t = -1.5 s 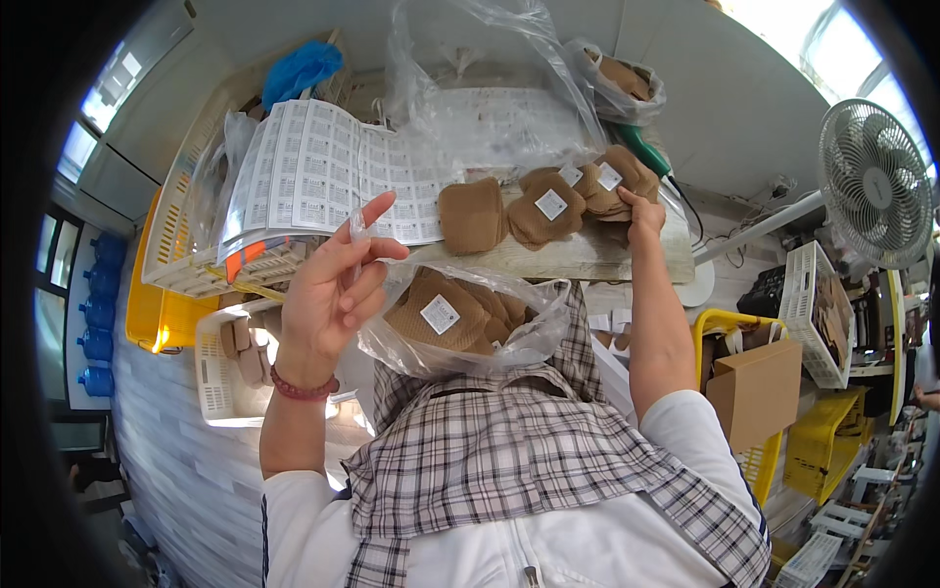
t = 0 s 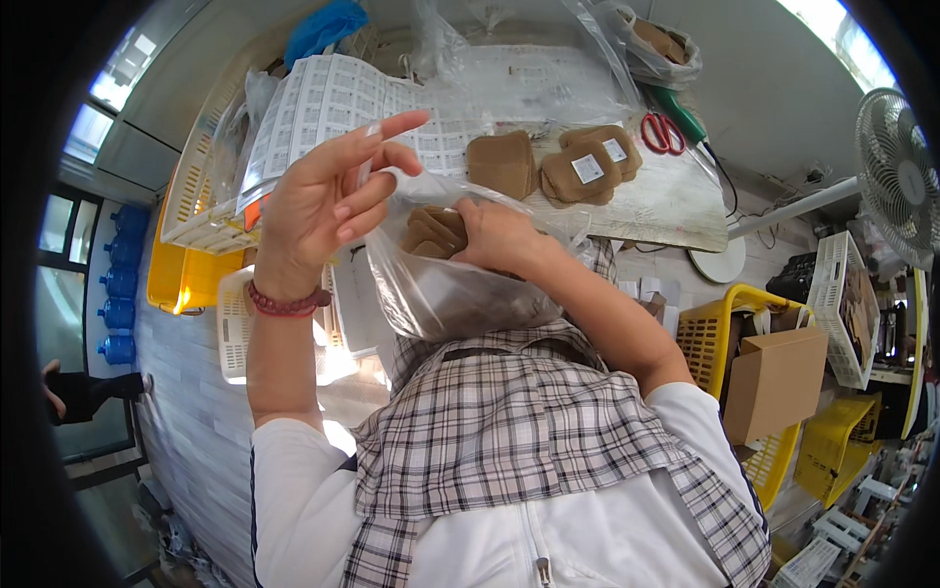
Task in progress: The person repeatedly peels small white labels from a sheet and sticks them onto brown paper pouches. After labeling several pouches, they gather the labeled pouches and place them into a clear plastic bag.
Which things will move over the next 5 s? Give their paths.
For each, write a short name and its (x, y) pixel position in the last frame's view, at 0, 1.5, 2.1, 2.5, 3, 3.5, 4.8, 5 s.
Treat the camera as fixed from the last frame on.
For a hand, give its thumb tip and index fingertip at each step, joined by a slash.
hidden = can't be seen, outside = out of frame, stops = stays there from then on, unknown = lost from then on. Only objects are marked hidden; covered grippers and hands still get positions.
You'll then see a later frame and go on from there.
clear plastic bag of brown pouches: (458, 268) (457, 267) (463, 257) (481, 236) (518, 56) (504, 37) outside outside
bunch of labeled brown pouches: (589, 165) (461, 262) (441, 241) (475, 212) hidden hidden hidden hidden
left hand: (375, 139)/(423, 122) (378, 177)/(428, 144) (339, 191)/(398, 159) (309, 111)/(378, 91) outside outside outside outside
right hand: (452, 257)/(463, 211) (482, 243)/(475, 212) (458, 288)/(450, 210) (602, 256)/(605, 228) (624, 39)/(633, 29) (600, 38)/(595, 7) outside (648, 4)/(639, 7)

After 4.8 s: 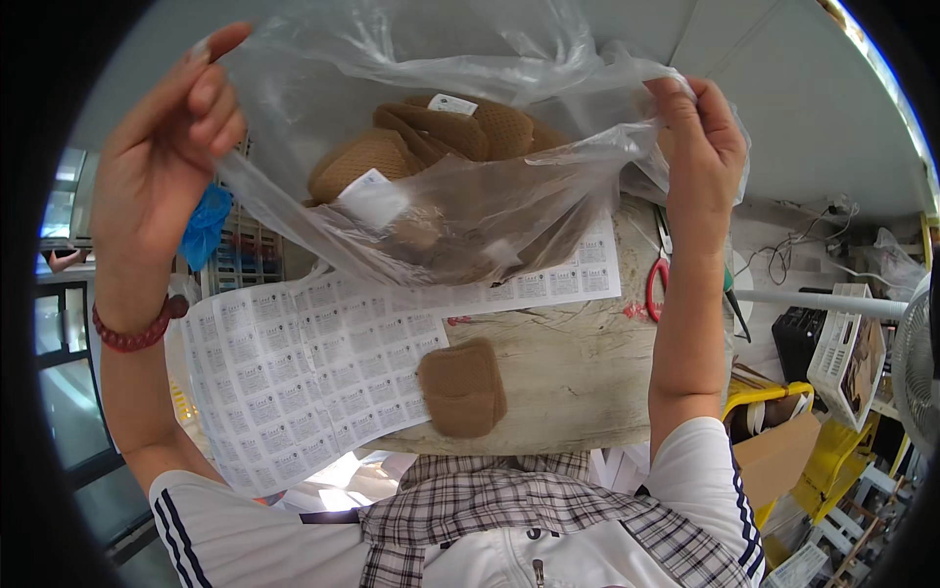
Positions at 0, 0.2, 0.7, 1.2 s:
clear plastic bag of brown pouches: (441, 184) (479, 153) (671, 452) (697, 555)
left hand: (182, 66)/(238, 43) (164, 82)/(213, 64) (513, 537)/(491, 542) (679, 547)/(665, 556)
right hand: (660, 85)/(646, 83) (711, 144)/(688, 145) outside/(618, 575) outside

